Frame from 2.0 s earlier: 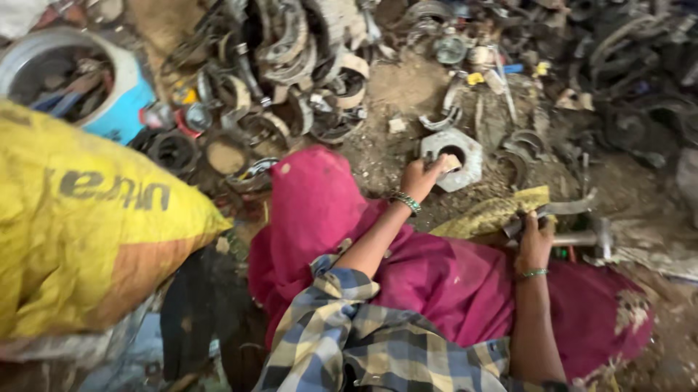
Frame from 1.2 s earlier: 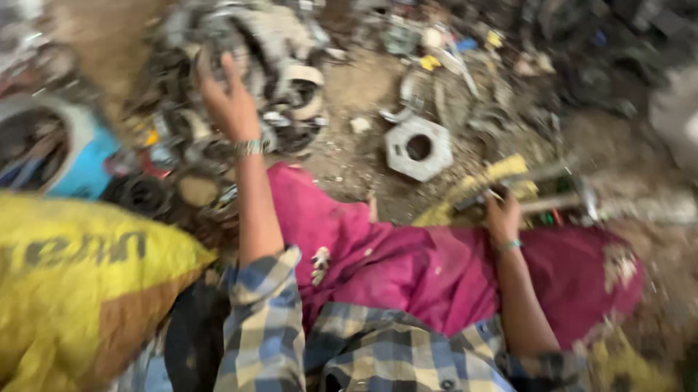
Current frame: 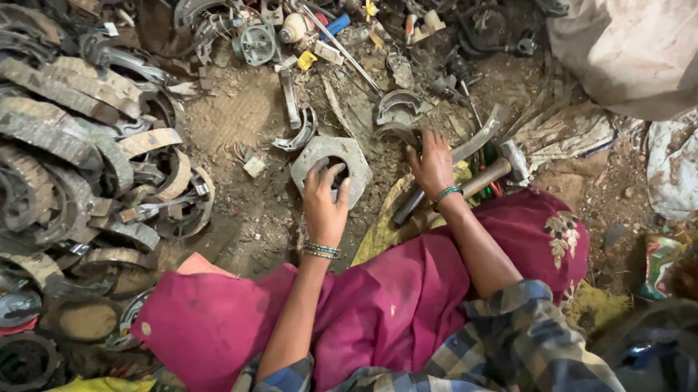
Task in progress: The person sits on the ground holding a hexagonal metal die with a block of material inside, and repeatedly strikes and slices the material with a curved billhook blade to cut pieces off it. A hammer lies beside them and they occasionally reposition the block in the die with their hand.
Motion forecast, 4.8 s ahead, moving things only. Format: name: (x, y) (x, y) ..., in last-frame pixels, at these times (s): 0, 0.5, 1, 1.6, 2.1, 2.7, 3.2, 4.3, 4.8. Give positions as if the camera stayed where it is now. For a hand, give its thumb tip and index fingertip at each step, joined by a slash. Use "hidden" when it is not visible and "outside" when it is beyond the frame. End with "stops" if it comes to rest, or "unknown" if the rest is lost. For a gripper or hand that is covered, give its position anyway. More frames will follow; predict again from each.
hammer with wooden handle: (493, 174) (493, 174) (493, 174) (493, 174) (493, 174) (489, 159) (493, 160) (390, 177) (629, 155)
curved metal brake shoe: (399, 99) (399, 99) (397, 106) (410, 99) (382, 172) (350, 158) (353, 154) (351, 144) (356, 146)
left hand: (347, 180)/(339, 166) (344, 178)/(336, 164) (349, 179)/(342, 165) (356, 175)/(345, 161) (369, 178)/(364, 172) (348, 173)/(349, 158) (346, 180)/(341, 160) (349, 166)/(351, 161) (353, 170)/(355, 166)
right hand: (410, 148)/(420, 130) (406, 117)/(421, 87) (410, 115)/(421, 98) (426, 109)/(434, 99) (410, 176)/(422, 154) (461, 151)/(460, 152) (483, 141)/(467, 137) (399, 204)/(413, 183) (512, 179)/(537, 163)

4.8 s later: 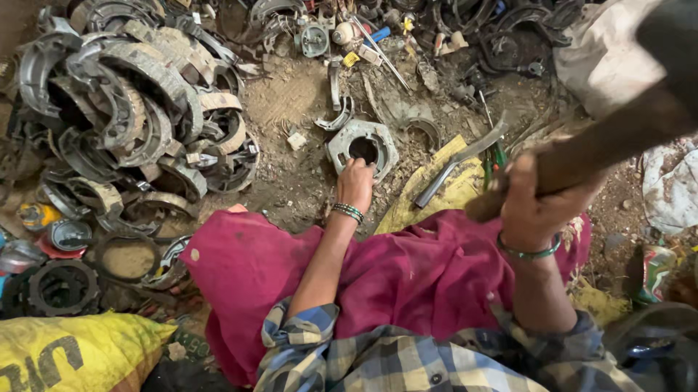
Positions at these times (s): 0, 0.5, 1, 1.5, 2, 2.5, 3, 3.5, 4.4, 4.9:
hammer with wooden handle: (616, 131) (453, 143) (419, 159) (651, 117) (528, 126) (429, 172) (647, 155) (561, 141) (668, 171) (426, 162)
right hand: (520, 165)/(542, 151) (440, 191)/(456, 174) (415, 193)/(429, 178) (574, 139)/(608, 121) (495, 186)/(492, 179) (421, 209)/(434, 195) (559, 149)/(563, 135) (510, 199)/(517, 193) (634, 166)/(640, 163) (434, 212)/(450, 190)

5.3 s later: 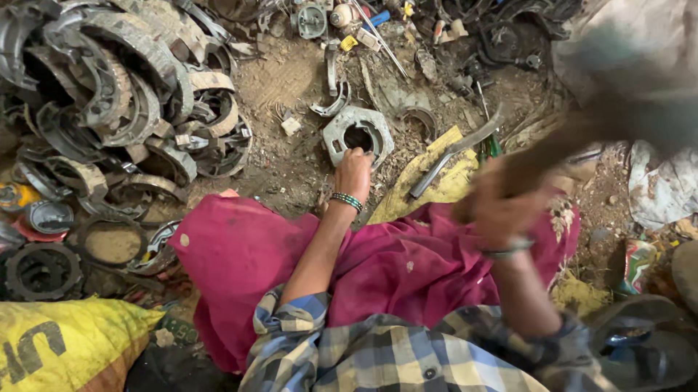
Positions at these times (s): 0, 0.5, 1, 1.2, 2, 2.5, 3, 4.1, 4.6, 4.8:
hammer with wooden handle: (573, 133) (611, 99) (426, 145) (544, 106) (600, 87) (438, 139) (629, 143) (424, 178) stops
curved metal brake shoe: (376, 135) (372, 134) (371, 135) (372, 137) (375, 137) (367, 138) (369, 143) (365, 170) (357, 154) (355, 154)
left hand: (369, 163)/(370, 162) (364, 162)/(365, 162) (359, 156)/(358, 159) (365, 161)/(362, 167) (364, 163)/(361, 166) (354, 155)/(350, 160) (360, 162)/(351, 168) (359, 143)/(357, 143) (361, 173)/(352, 140) (354, 175)/(348, 154)
right hand: (486, 163)/(497, 159) (534, 158)/(572, 138) (420, 194)/(430, 181) (492, 164)/(508, 150) (524, 138)/(551, 125) (429, 184)/(444, 171) (567, 143)/(586, 133) (421, 204)/(419, 201) (423, 203)/(421, 199) (422, 196)/(421, 200)

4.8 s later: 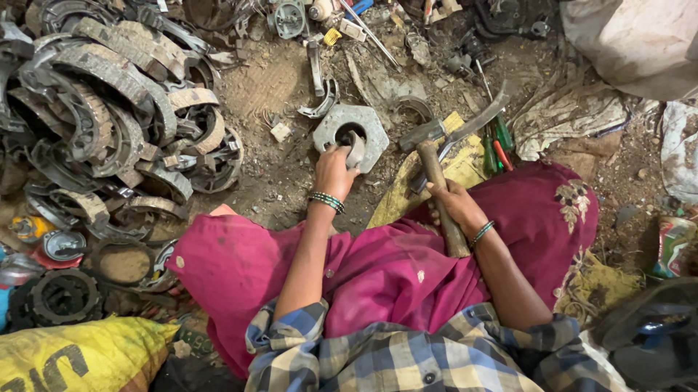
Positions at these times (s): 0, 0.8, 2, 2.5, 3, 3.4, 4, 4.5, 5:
hammer with wooden handle: (432, 166) (432, 165) (475, 121) (411, 147) (682, 105) (448, 125) (422, 155) (669, 139) (469, 136)
curved metal brake shoe: (357, 148) (369, 134) (379, 123) stops
left hand: (358, 170)/(349, 149) (361, 167)/(361, 154) (370, 148)/(367, 147) (368, 144)/(364, 149) (370, 155)/(372, 151) (368, 149)/(364, 152) (364, 152)/(365, 149) (370, 149)/(370, 144) (365, 153)/(368, 143)
right hand: (429, 185)/(429, 189) (434, 175)/(428, 188) (463, 172)/(477, 147) (408, 171)/(425, 153) (606, 116)/(638, 92) (444, 168)/(453, 152) (420, 187)/(432, 162) (654, 141)/(645, 132) (462, 185)/(473, 172)

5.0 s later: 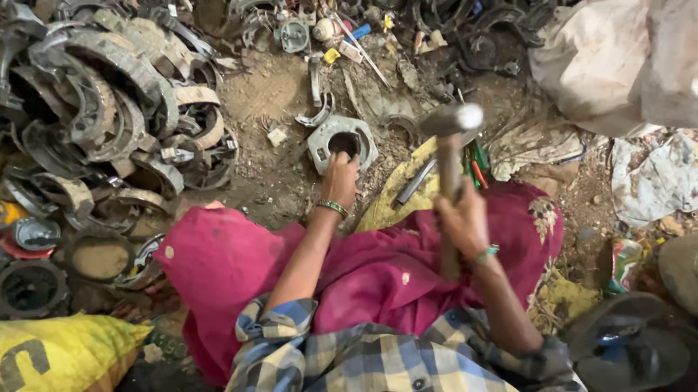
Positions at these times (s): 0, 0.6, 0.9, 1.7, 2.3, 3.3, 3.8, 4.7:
hammer with wooden handle: (449, 158) (416, 176) (538, 144) (512, 140) (442, 161) (614, 148) (409, 178) (414, 185)
curved metal brake shoe: (363, 142) (365, 139) (363, 140) (363, 137) (363, 136) (362, 138) (344, 136) (360, 157)
left hand: (351, 169)/(355, 159) (355, 166)/(357, 165) (359, 170)/(361, 163) (364, 167)/(361, 155) (363, 165)/(359, 153) (358, 166)/(360, 156) (349, 161)/(346, 157) (344, 140)/(347, 144)
right hand: (442, 203)/(452, 191) (409, 200)/(422, 190) (491, 183)/(512, 171) (473, 180)/(487, 171) (436, 198)/(445, 186) (581, 162)/(570, 162) (406, 209)/(414, 194) (411, 204)/(411, 206)

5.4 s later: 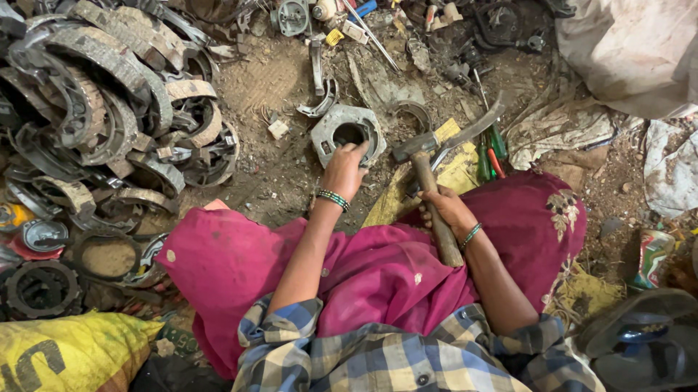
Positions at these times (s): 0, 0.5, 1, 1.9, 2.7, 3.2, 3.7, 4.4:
hammer with wooden handle: (424, 172) (418, 173) (410, 170) (406, 168) (403, 177) (404, 174) stops
curved metal brake shoe: (371, 133) (369, 127) (365, 129) (357, 132) (353, 141) (354, 139) (356, 140) (359, 136)
left hand: (365, 171)/(366, 143) (360, 157)/(359, 153) (364, 152)/(359, 134) (351, 152)/(346, 132) (356, 161)/(344, 137) (354, 159)/(346, 139) (355, 161)/(348, 142) (353, 161)/(352, 142)
right hand: (422, 194)/(422, 195) (413, 195)/(416, 191) (402, 185)/(405, 185) (399, 177)/(398, 177) (397, 189)/(397, 191) stops

